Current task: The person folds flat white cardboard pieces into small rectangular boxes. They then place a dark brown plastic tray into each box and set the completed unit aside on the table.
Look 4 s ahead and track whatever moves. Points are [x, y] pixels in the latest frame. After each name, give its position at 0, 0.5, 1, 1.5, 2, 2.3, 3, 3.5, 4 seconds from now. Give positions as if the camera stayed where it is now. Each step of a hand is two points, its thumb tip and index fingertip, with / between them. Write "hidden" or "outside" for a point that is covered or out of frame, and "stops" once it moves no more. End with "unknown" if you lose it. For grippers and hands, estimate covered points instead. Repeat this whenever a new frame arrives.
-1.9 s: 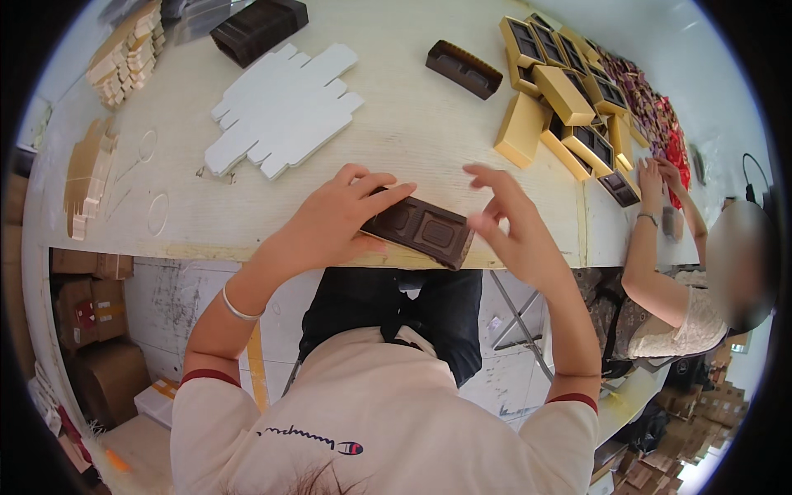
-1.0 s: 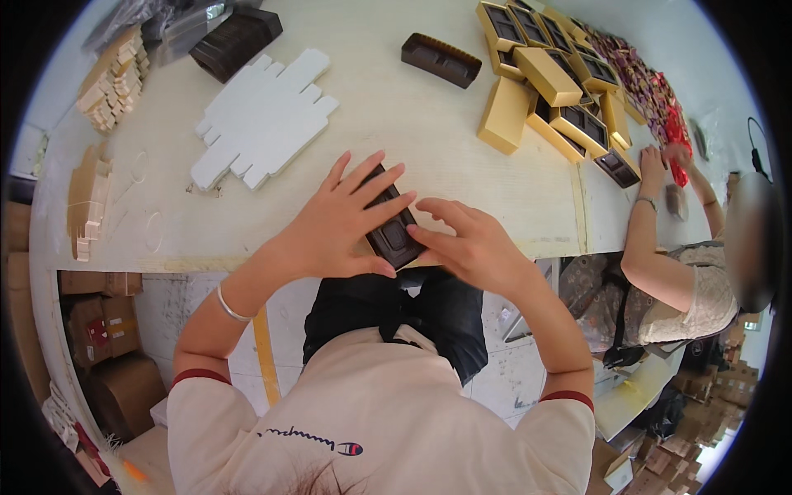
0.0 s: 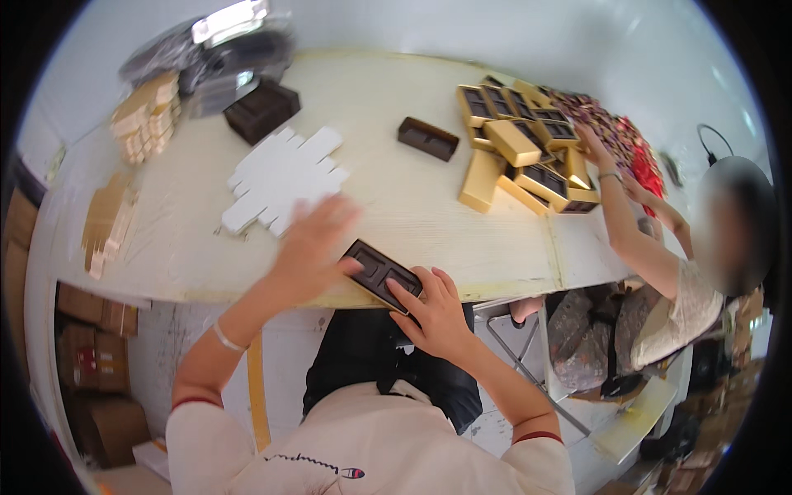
gold box with dark brown plastic tray: [382, 276] [525, 116] [528, 111] [528, 111] [528, 111] [532, 109] [467, 121] [425, 228] [398, 226]
white and gold cardboard box blank: [286, 178] [283, 179] [361, 239] [394, 260] [390, 254] [392, 252] [378, 254] stops
left hand: [348, 265]/[348, 212] [289, 222]/[279, 215] [311, 288]/[318, 284] [350, 310]/[356, 296] [364, 312]/[359, 292] [374, 323]/[364, 301] [387, 298]/[368, 237] [418, 290]/[396, 225] [400, 299]/[369, 235]
right hand: [395, 313]/[392, 279] [504, 131]/[520, 105] [412, 277]/[411, 255] [414, 326]/[414, 296] [462, 237]/[468, 214] [515, 120]/[529, 109] [486, 173]/[489, 157] [425, 287]/[440, 262] [400, 284]/[420, 268]

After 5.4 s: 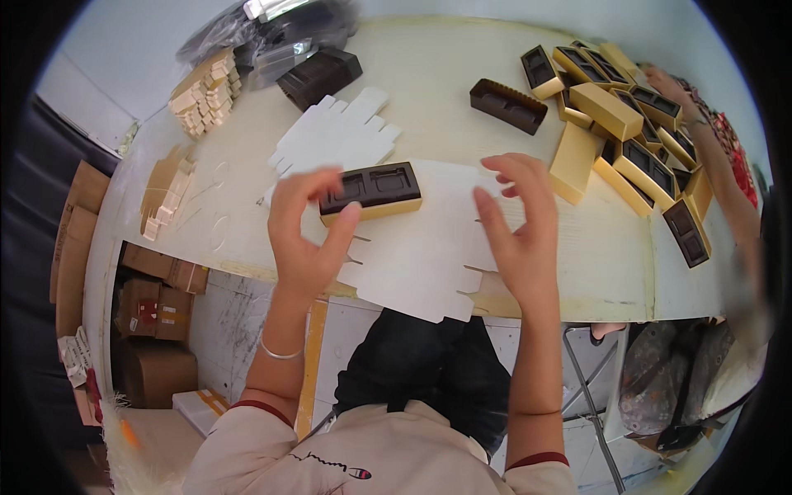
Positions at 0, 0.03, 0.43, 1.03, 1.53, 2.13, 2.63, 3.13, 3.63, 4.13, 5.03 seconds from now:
gold box with dark brown plastic tray: [370, 192] [370, 192] [373, 201] [387, 241] [383, 240] hidden hidden hidden hidden hidden hidden
white and gold cardboard box blank: [415, 241] [415, 241] [415, 241] [415, 241] [415, 241] [415, 241] [434, 246] [436, 243] [442, 258] [447, 272] [454, 274]
left hand: [367, 217]/[360, 190] [356, 209]/[342, 169] [363, 234]/[360, 190] [379, 276]/[390, 252] [368, 274]/[367, 246] unknown
right hand: [466, 199]/[472, 169] [468, 201]/[474, 166] [405, 222]/[385, 189] [432, 262]/[404, 248] [437, 263]/[416, 246] [593, 125]/[609, 69] [476, 330]/[471, 296] [485, 287]/[485, 263] [461, 295]/[463, 287] [467, 328]/[464, 274] [471, 308]/[470, 298]

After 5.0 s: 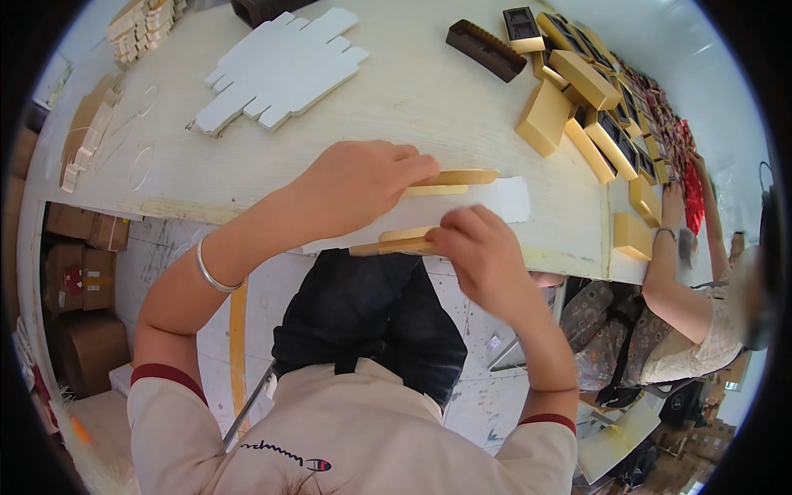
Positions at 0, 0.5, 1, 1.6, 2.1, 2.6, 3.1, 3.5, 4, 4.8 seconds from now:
white and gold cardboard box blank: [415, 213] [426, 200] [422, 211] [429, 201] [439, 187] [436, 183] [451, 180] [408, 199] [412, 185] [418, 184]
left hand: [402, 188]/[419, 177] [407, 233]/[401, 206] [370, 275]/[396, 227] [423, 252]/[424, 229] [418, 246]/[430, 223] [420, 242]/[415, 234] [384, 213]/[391, 188] [375, 262]/[386, 235] [404, 250]/[406, 237] [418, 237]/[406, 228]
right hand: [438, 252]/[439, 241] [504, 218]/[506, 180] [424, 281]/[437, 250] [419, 269]/[431, 245] [433, 269]/[438, 251] [424, 253]/[428, 229] [493, 212]/[493, 197] [465, 264]/[456, 226] [423, 251]/[433, 238] [429, 254]/[444, 240]

